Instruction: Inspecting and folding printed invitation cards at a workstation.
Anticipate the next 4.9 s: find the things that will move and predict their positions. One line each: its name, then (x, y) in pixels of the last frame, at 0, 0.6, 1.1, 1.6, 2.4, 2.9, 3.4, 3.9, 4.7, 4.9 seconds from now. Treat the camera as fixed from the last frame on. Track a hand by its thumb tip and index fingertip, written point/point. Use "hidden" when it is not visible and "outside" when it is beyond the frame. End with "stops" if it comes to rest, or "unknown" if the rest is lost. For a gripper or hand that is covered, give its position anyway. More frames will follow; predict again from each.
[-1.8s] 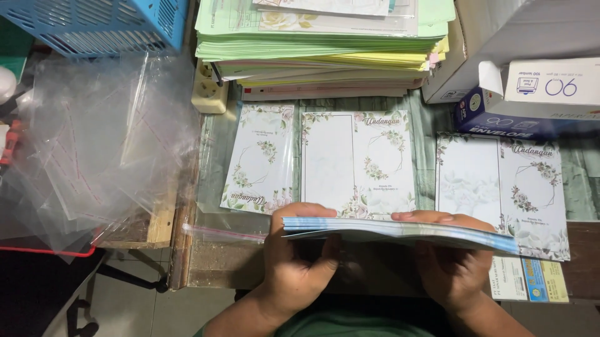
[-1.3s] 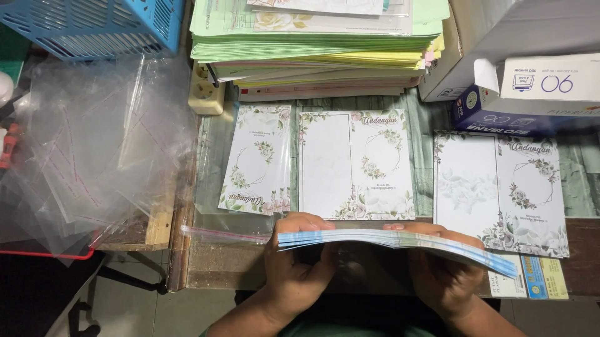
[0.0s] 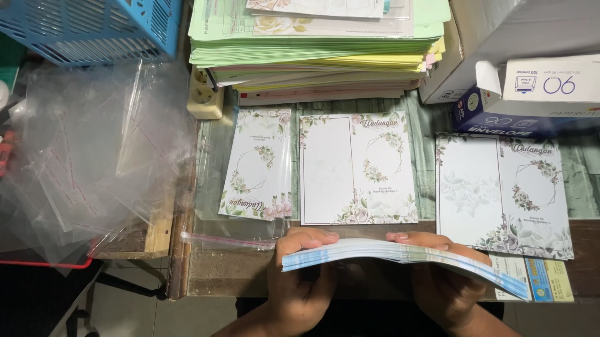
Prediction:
stack of unfolded floral invitation cards: (401, 254) (409, 234) (417, 233) (410, 234) (400, 255) (409, 260) (411, 262) (403, 263) (409, 257) (402, 248)
left hand: (331, 256)/(315, 247) (341, 264)/(334, 238) (370, 279)/(346, 245) (338, 260)/(333, 242) (332, 264)/(284, 227) (414, 308)/(403, 268) (412, 299)/(403, 266) (389, 288)/(387, 275) (328, 259)/(314, 236) (330, 250)/(320, 237)
right hand: (476, 271)/(430, 257) (417, 295)/(451, 293) unknown

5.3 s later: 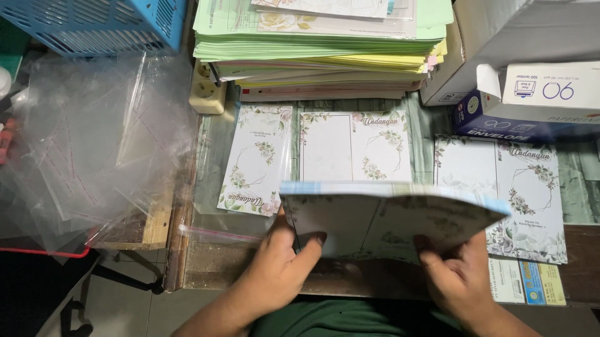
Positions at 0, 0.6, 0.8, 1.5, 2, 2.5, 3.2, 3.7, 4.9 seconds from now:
stack of unfolded floral invitation cards: (386, 217) (358, 160) (357, 157) (355, 158) (357, 159) (357, 160) (351, 162) stops
floral invitation card with green leaves: (250, 159) (250, 159) (250, 159) (250, 159) (250, 159) (250, 159) (250, 159) (250, 159) (251, 126)
clear plastic sleeve: (239, 175) (239, 175) (239, 175) (239, 175) (239, 175) (239, 175) (239, 175) (239, 175) (235, 134)
left hand: (317, 237)/(302, 241) (317, 158)/(302, 141) (314, 164)/(298, 143) (319, 169)/(292, 142) (318, 163)/(293, 139) (321, 165)/(315, 141) (342, 207)/(345, 201) (274, 167)/(261, 148) (262, 159)/(261, 142)
right hand: (423, 240)/(435, 216) (399, 152)/(417, 118) (392, 159)/(418, 124) (391, 160)/(414, 126) (386, 159)/(413, 126) (385, 159)/(417, 123) (373, 176)/(352, 165) (387, 179)/(366, 162) (383, 181)/(370, 162)

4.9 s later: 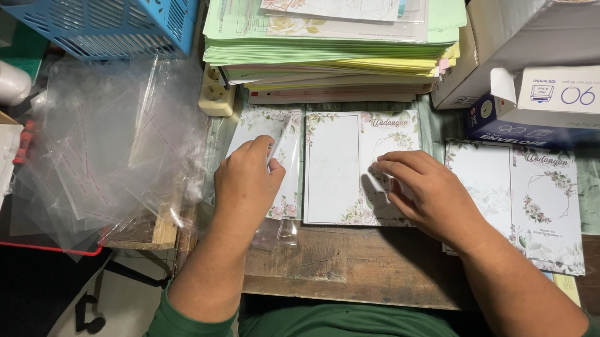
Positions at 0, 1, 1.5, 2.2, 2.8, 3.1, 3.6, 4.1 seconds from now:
floral invitation card with green leaves: (257, 133) (392, 139) (388, 143) (384, 149) (268, 86) (248, 48) (409, 159) (427, 162)
clear plastic sleeve: (242, 140) (371, 117) (368, 132) (367, 135) (411, 81) (401, 111) hidden hidden
left hand: (269, 164)/(268, 146) (240, 129)/(228, 103) (300, 158)/(297, 155) (293, 153)/(302, 141) (214, 121)/(218, 106) (216, 124)/(218, 86) (349, 221)/(329, 152) (346, 198)/(337, 152)
right hand: (390, 187)/(377, 168) (443, 154)/(453, 130) (444, 149)/(460, 132) (441, 150)/(459, 133) (469, 134)/(495, 112) (461, 140)/(499, 114) (463, 163)/(440, 130) (468, 161)/(444, 122)

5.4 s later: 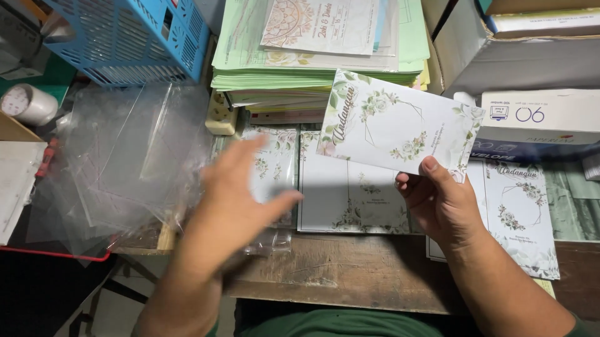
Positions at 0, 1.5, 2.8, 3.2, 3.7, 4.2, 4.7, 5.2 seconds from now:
floral invitation card with green leaves: (398, 126) (336, 205) (362, 174) (370, 180) (364, 181) (359, 166) (360, 165) (361, 174)
left hand: (295, 197)/(262, 139) (360, 253)/(341, 173) (312, 172)/(312, 174) (312, 157)/(313, 178) (309, 152)/(310, 180) (295, 150)/(296, 177) (298, 149)/(295, 175) (313, 161)/(303, 160)
right hand: (427, 161)/(428, 171) (357, 259)/(364, 173) (416, 165)/(399, 170) (420, 158)/(412, 178) (420, 159)/(411, 182) (430, 154)/(421, 180) (434, 153)/(424, 176) (404, 163)/(409, 150)

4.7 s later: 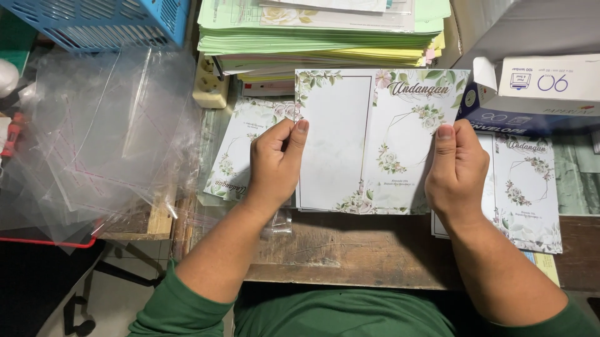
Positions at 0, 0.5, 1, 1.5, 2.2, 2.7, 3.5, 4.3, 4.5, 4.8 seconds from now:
floral invitation card with green leaves: (369, 140) (370, 150) (369, 142) (367, 130) (370, 139) (359, 126) (375, 101) (364, 148) (365, 143) (365, 143)
left hand: (301, 123)/(298, 152) (317, 136)/(305, 135) (322, 144)/(315, 125) (313, 144)/(290, 140) (323, 149)/(326, 133) (319, 146)/(317, 129) (312, 140)/(295, 118) (324, 146)/(307, 168) (317, 141)/(299, 166) (313, 137)/(291, 166)
right hand: (450, 126)/(437, 152) (417, 137)/(422, 123) (423, 135)/(429, 115) (415, 151)/(410, 125) (406, 146)/(406, 122) (407, 145)/(417, 122) (411, 144)/(428, 116) (419, 141)/(423, 169) (423, 138)/(417, 158) (427, 135)/(438, 166)

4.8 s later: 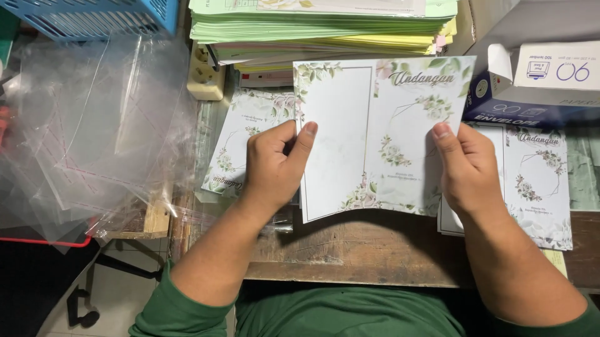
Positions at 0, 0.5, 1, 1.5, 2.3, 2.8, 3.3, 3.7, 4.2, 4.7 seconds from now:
floral invitation card with green leaves: (370, 137) (366, 144) (359, 142) (358, 151) stops
floral invitation card with green leaves: (235, 141) (235, 141) (235, 141) (235, 141) (235, 141) (235, 141) (235, 141) (257, 112) (361, 154) (398, 127)
clear plastic sleeve: (226, 156) (226, 156) (226, 156) (226, 156) (226, 156) (226, 156) (226, 156) (251, 117) (345, 155) (380, 98)
left hand: (315, 130)/(291, 161) (314, 127)/(290, 153) (317, 148)/(301, 113) (323, 163)/(302, 130) (357, 225)/(361, 190) (360, 215)/(363, 179) (282, 152)/(249, 128) (256, 143)/(257, 126) (368, 179)/(366, 179) (272, 115)/(265, 82)
right hand: (436, 128)/(447, 161) (426, 127)/(426, 132) (413, 141)/(423, 105) (400, 154)/(405, 124) (370, 126)/(357, 102) (360, 119)/(348, 91) (410, 165)/(400, 123) (423, 156)/(417, 124) (451, 149)/(405, 132) (469, 128)/(477, 113)

